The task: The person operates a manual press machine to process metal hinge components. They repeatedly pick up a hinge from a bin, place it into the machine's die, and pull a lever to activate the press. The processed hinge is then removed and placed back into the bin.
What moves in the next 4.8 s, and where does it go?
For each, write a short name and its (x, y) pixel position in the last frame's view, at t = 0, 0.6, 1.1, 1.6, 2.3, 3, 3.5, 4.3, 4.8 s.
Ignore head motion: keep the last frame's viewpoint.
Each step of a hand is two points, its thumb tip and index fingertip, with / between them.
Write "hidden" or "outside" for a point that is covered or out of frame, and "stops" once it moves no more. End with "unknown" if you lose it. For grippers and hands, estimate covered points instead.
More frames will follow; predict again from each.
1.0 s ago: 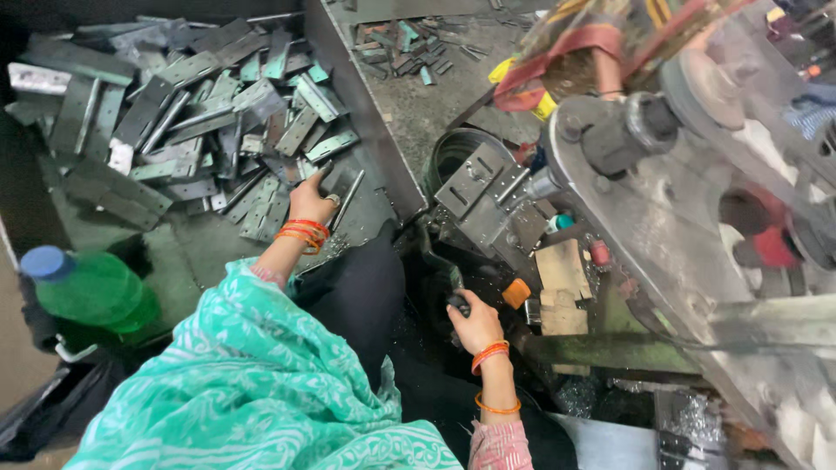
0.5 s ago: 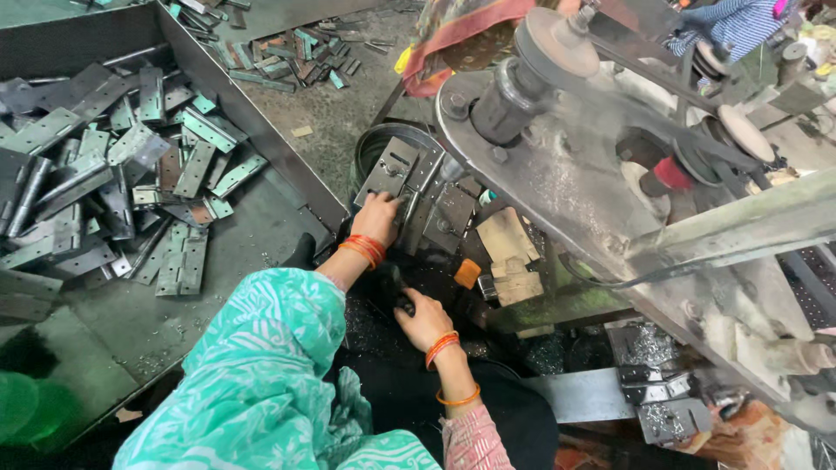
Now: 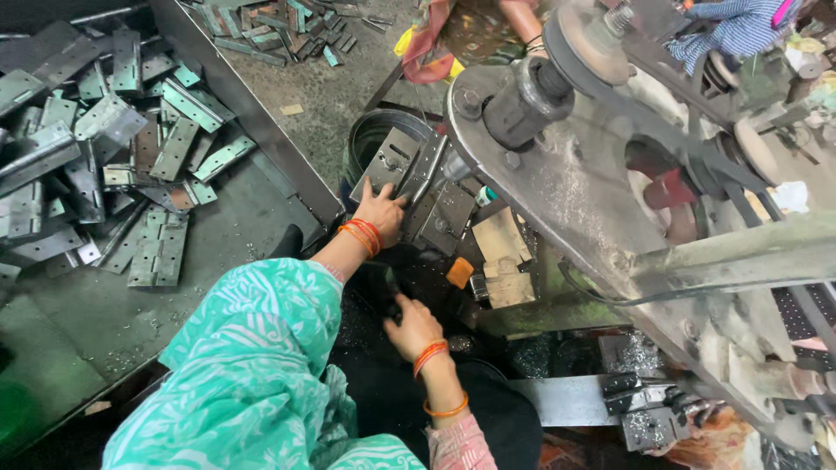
steel hinge: (414, 183) (412, 178) (406, 176) (411, 169) (408, 166) (411, 173) (393, 207) (447, 217) (407, 245)
machine lever with black knob: (395, 308) (393, 318) (383, 323) (381, 325) (381, 323) (391, 310) (392, 312) (420, 313) (420, 313)
left hand: (397, 223)/(396, 219) (402, 220)/(401, 215) (406, 211)/(403, 208) (413, 203)/(411, 199) (412, 198)/(410, 192) (407, 211)/(404, 208) (394, 231)/(391, 220) (412, 196)/(422, 184) (398, 256)/(396, 228)
right hand: (387, 321)/(397, 297) (377, 332)/(390, 303) (366, 338)/(372, 314) (365, 344)/(375, 317) (369, 335)/(377, 311) (387, 320)/(395, 297) (385, 321)/(396, 296) (464, 242)/(477, 233) (412, 259)/(416, 240)

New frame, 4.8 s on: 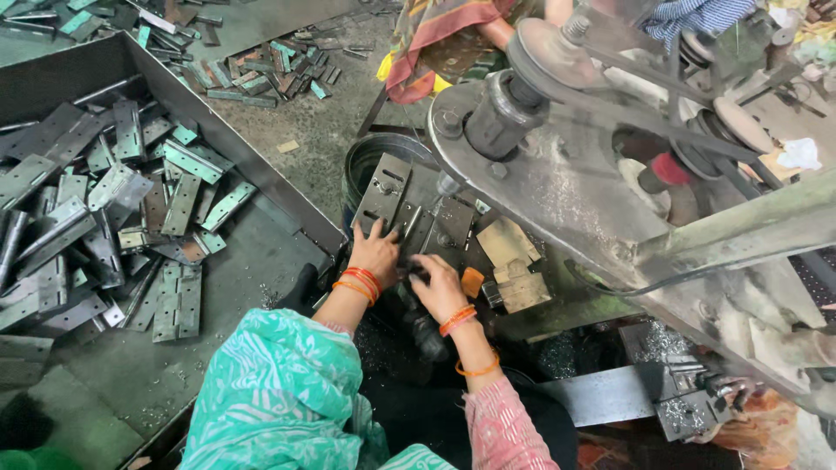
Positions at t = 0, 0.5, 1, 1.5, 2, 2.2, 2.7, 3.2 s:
steel hinge: (406, 265) (398, 213) (400, 205) (404, 196) (401, 191) (402, 190) (386, 207) (339, 216)
machine lever with black knob: (427, 336) (402, 340) (397, 346) (396, 343) (397, 327) (392, 348) (387, 332) (401, 330)
left hand: (399, 276)/(394, 249) (398, 248)/(396, 243) (402, 233)/(399, 230) (406, 224)/(404, 224) (406, 219)/(401, 212) (407, 221)/(402, 214) (381, 239)/(382, 226) (331, 227)/(339, 204)
right hand: (412, 279)/(413, 259) (389, 367)/(397, 337) (382, 371)/(389, 343) (382, 367)/(390, 338) (398, 343)/(404, 318) (376, 372)/(385, 345) (378, 357)/(384, 329) (377, 348)/(385, 312)

